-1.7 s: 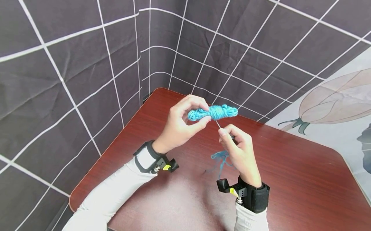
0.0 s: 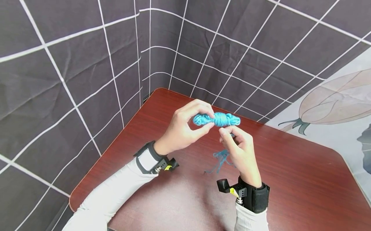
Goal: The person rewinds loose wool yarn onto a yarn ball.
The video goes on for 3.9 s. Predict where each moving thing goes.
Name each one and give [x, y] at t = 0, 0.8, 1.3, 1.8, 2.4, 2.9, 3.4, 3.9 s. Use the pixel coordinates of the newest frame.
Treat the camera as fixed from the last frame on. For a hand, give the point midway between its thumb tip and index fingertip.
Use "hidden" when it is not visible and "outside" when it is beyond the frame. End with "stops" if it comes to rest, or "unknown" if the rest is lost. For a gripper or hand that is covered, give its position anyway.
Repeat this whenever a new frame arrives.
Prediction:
blue yarn bundle: [219, 119] [217, 144] [224, 142] [219, 120] [213, 144] [221, 141] [219, 119] [213, 132]
left hand: [216, 122] [215, 141] [219, 140] [217, 123] [214, 143] [216, 139] [215, 122] [214, 133]

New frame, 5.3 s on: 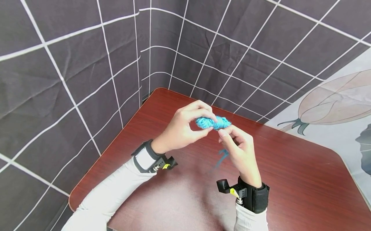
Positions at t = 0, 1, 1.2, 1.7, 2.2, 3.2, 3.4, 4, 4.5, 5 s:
blue yarn bundle: [216, 123] [222, 133] [221, 125] [215, 141] [218, 146] [213, 128] [213, 137] [220, 145] [220, 119] [213, 127]
left hand: [216, 125] [216, 132] [215, 128] [215, 138] [215, 143] [216, 129] [214, 138] [217, 142] [214, 121] [214, 128]

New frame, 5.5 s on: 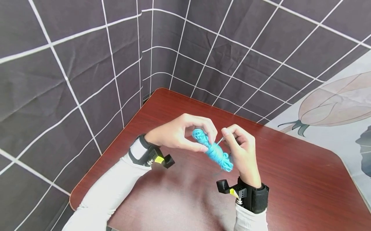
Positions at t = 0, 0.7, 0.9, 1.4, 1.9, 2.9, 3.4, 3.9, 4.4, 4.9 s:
blue yarn bundle: [214, 151] [220, 119] [216, 124] [214, 150] [217, 117] [213, 153] [220, 128] [214, 117] [211, 148] [222, 138]
left hand: [211, 147] [218, 122] [217, 127] [211, 146] [212, 122] [211, 150] [213, 130] [212, 120] [209, 146] [215, 136]
right hand: [226, 136] [220, 137] [222, 137] [223, 136] [221, 137] [225, 137] [221, 138] [218, 138] [228, 136] [223, 137]

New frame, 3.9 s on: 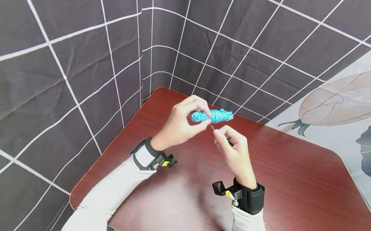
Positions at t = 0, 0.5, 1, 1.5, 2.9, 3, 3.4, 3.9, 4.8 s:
blue yarn bundle: [214, 116] [211, 148] [222, 137] [217, 114] [217, 120] [215, 117] [213, 128] [219, 143] [213, 125]
left hand: [212, 120] [210, 146] [215, 136] unknown
right hand: [218, 138] [228, 135] [223, 136] [222, 139] [221, 139] [219, 140] [227, 136] [225, 136] [222, 137]

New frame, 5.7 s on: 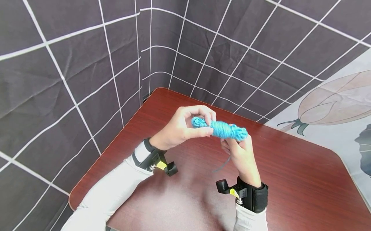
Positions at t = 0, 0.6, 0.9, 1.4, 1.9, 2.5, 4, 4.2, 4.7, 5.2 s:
blue yarn bundle: [220, 130] [212, 120] [212, 141] [218, 137] [215, 115] [211, 135] [211, 127] [212, 139] [218, 140] [218, 120]
left hand: [212, 129] [210, 123] [211, 141] [210, 137] [208, 121] [208, 136] [208, 129] [210, 139] [211, 140] [212, 124]

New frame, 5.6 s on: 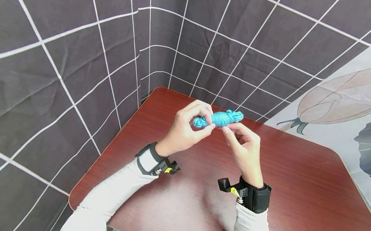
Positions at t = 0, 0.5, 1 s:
blue yarn bundle: [219, 119] [218, 120] [211, 137]
left hand: [214, 125] [212, 126] [210, 137]
right hand: [226, 130] [224, 132] [224, 137]

